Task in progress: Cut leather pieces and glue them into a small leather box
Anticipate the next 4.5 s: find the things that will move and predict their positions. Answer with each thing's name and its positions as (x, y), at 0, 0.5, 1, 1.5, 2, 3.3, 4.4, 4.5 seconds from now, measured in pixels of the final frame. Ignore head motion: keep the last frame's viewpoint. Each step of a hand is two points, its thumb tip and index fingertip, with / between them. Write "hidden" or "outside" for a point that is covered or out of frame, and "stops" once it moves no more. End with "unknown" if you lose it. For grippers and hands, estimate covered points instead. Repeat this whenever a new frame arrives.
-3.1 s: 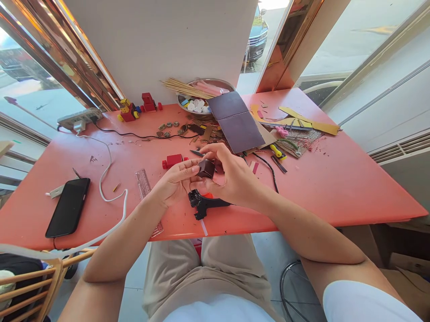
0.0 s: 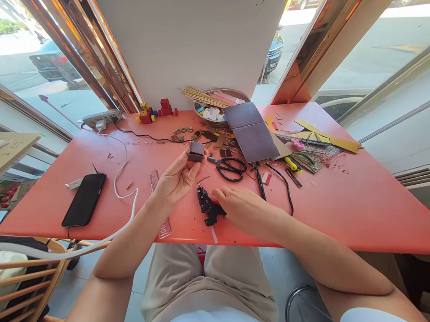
small dark brown leather box: (196, 152) (187, 146) (191, 148) (194, 150) (192, 149) (179, 142) (210, 163) (211, 164)
black hot glue gun: (212, 208) (238, 192) (239, 172) (237, 172) (238, 172) (222, 182) (216, 212) (216, 212)
left hand: (184, 154)/(188, 146) (176, 150)/(182, 139) (179, 152)/(182, 138) (182, 150)/(181, 136) (180, 151)/(179, 136) (169, 145)/(167, 130) (201, 161)/(209, 151) (203, 161)/(208, 149)
right hand: (230, 206)/(215, 206) (242, 197)/(234, 190) (230, 194)/(222, 184) (230, 192)/(220, 187) (230, 192)/(224, 187) (223, 187)/(228, 187) (209, 176)/(206, 162) (208, 177)/(205, 161)

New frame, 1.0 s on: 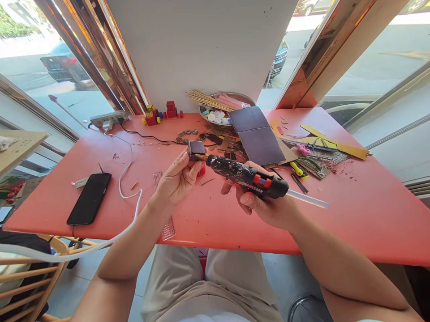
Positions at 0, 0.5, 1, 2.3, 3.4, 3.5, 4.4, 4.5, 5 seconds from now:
small dark brown leather box: (196, 150) (199, 152) (197, 151) (184, 144) (215, 166) (216, 167) (219, 169) stops
black hot glue gun: (247, 176) (245, 176) (247, 176) (227, 185) (221, 215) stops
left hand: (184, 154)/(187, 140) (187, 152)/(186, 138) (185, 153)/(184, 137) (175, 147)/(173, 132) (206, 163)/(214, 154) (207, 163)/(213, 152) (208, 167)/(216, 156) (210, 166)/(217, 156) (212, 163)/(216, 158)
right hand: (238, 197)/(228, 187) (238, 196)/(226, 190) (239, 196)/(230, 191) (228, 190)/(232, 190) (215, 179)/(213, 165) (213, 180)/(211, 164) (213, 179)/(209, 166) (214, 179)/(210, 167) (217, 179)/(212, 167)

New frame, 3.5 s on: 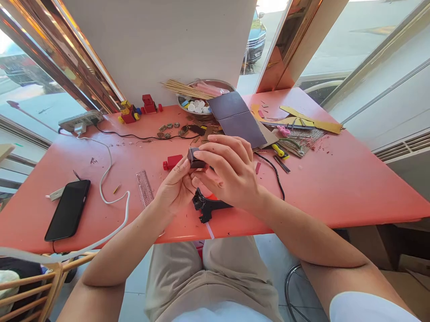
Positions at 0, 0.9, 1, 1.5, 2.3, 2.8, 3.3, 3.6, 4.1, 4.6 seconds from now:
small dark brown leather box: (198, 158) (202, 161) (202, 160) (203, 161) (199, 164) (204, 170) stops
left hand: (190, 156)/(195, 143) (192, 160)/(198, 148) (193, 159)/(198, 147) (195, 155)/(197, 150) (191, 157)/(200, 151) (196, 150)/(201, 164) (202, 173)/(209, 169) stops
right hand: (193, 172)/(190, 156) (196, 171)/(190, 159) (196, 171)/(191, 159) (200, 170)/(192, 159) (203, 179)/(192, 157) (206, 172)/(195, 164) (207, 174)/(196, 168) stops

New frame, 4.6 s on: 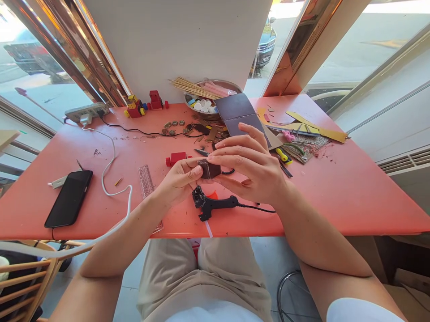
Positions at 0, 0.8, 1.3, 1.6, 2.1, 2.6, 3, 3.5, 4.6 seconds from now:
right hand: (208, 174)/(198, 166) (208, 175)/(203, 169) (208, 172)/(203, 167) (209, 172)/(206, 169) (209, 176)/(210, 171) (207, 179)/(211, 173) (204, 183)/(215, 171) stops

